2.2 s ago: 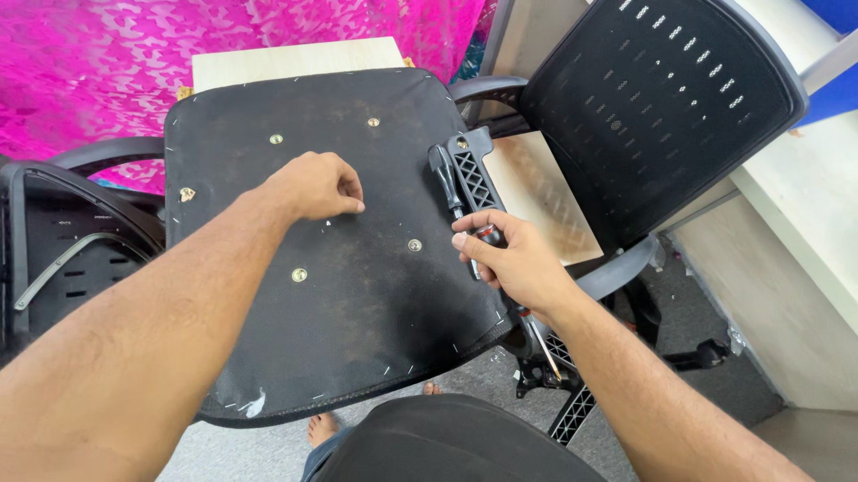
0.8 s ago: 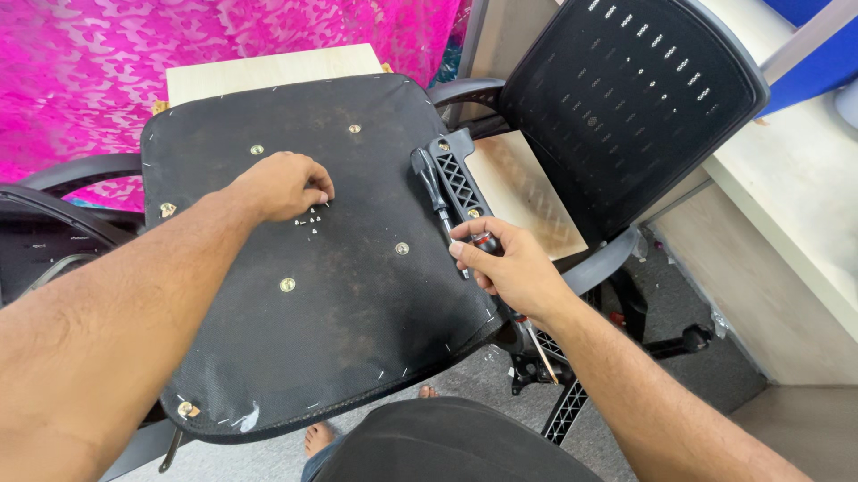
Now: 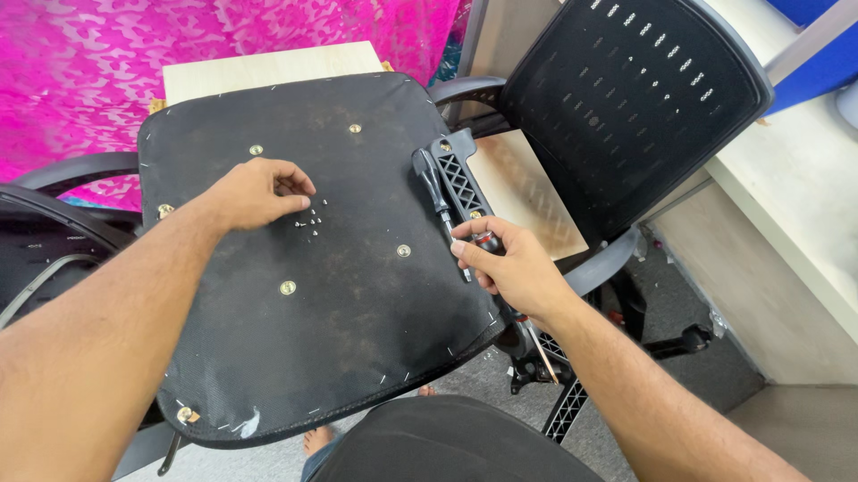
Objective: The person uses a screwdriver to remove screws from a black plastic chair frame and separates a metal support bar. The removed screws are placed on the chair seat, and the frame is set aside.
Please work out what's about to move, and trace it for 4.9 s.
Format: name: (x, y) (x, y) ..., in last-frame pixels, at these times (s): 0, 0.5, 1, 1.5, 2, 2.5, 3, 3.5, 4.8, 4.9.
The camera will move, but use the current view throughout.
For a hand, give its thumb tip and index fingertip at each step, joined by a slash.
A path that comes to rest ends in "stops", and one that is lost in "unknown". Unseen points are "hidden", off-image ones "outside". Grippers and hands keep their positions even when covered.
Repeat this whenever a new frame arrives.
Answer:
left hand: (303, 204)/(309, 196) (288, 222)/(293, 212) (299, 225)/(302, 218) (300, 232)/(304, 217) (304, 215)/(303, 210) (296, 215)/(297, 206) (301, 212)/(298, 208) (298, 217)/(289, 207) (302, 217)/(301, 210) (302, 215)/(303, 209)

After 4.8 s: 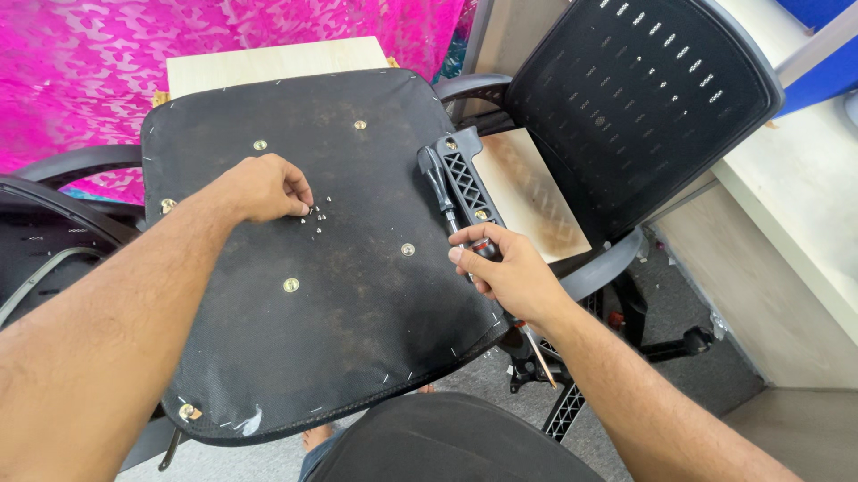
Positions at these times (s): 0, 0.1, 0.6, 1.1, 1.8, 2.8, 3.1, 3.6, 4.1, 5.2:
red and black screwdriver: (511, 297) (510, 297) (512, 297) (513, 297) (548, 294) (596, 235) (603, 218) (581, 240) (577, 241) (586, 243)
black-handled screwdriver: (445, 205) (445, 205) (445, 205) (445, 205) (445, 205) (387, 202) (404, 191) (438, 184) (449, 186) (449, 186)
left hand: (306, 213)/(306, 206) (306, 212)/(308, 205) (308, 201)/(304, 203) (300, 206)/(304, 193) (369, 211)/(361, 162) (425, 271)/(421, 242) (438, 258)/(431, 225) (456, 250)/(445, 221) (472, 246)/(456, 190) (476, 248)/(460, 202)
right hand: (453, 256)/(451, 247) (454, 257)/(452, 248) (454, 258)/(452, 248) (455, 258)/(453, 247) (515, 238)/(515, 214) (610, 195)/(612, 166) (627, 193)/(639, 158) (580, 227)/(594, 195) (576, 233)/(588, 198) (620, 204)/(599, 206)

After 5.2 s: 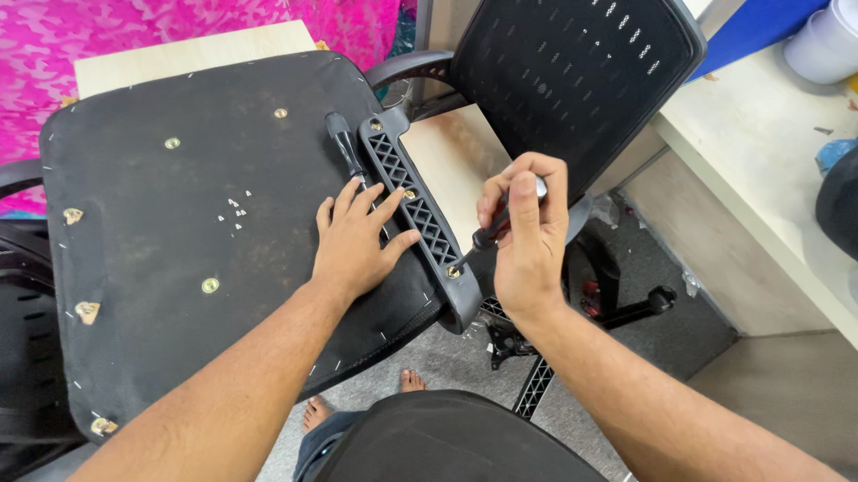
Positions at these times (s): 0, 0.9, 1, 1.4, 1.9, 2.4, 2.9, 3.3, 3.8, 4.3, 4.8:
red and black screwdriver: (499, 222) (489, 225) (479, 222) (484, 225) (489, 225) (483, 223) (496, 218) (470, 217) (486, 222) (474, 219) (487, 216)
left hand: (415, 237)/(398, 191) (413, 235)/(398, 192) (416, 225)/(404, 184) (481, 261)/(491, 248) (492, 256)/(493, 240) (492, 259)/(492, 235) (478, 252)/(462, 235) (486, 257)/(466, 229) (491, 252)/(490, 229) (485, 259)/(475, 201) (474, 251)/(497, 224)
right hand: (526, 180)/(509, 184) (502, 175)/(493, 211) (493, 175)/(482, 204) (494, 166)/(482, 207) (519, 149)/(498, 198) (499, 189)/(475, 161) (503, 182)/(496, 165) (478, 194)/(472, 173) (489, 191)/(476, 168) (484, 199)/(474, 165) (502, 193)/(494, 161)

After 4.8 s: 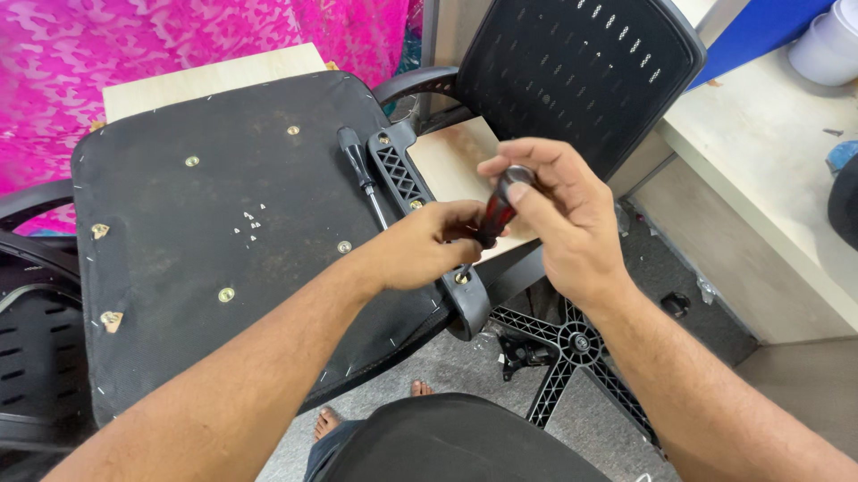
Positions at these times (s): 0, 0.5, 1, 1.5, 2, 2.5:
left hand: (484, 251)/(505, 225) (476, 250)/(503, 222) (478, 257)/(501, 230) (438, 294)/(465, 237) (457, 330)/(466, 248) (476, 341)/(457, 245)
right hand: (510, 193)/(502, 162) (502, 203)/(487, 162) (502, 202)/(487, 163) (494, 207)/(497, 153) (488, 211)/(490, 164) (482, 212)/(492, 163)

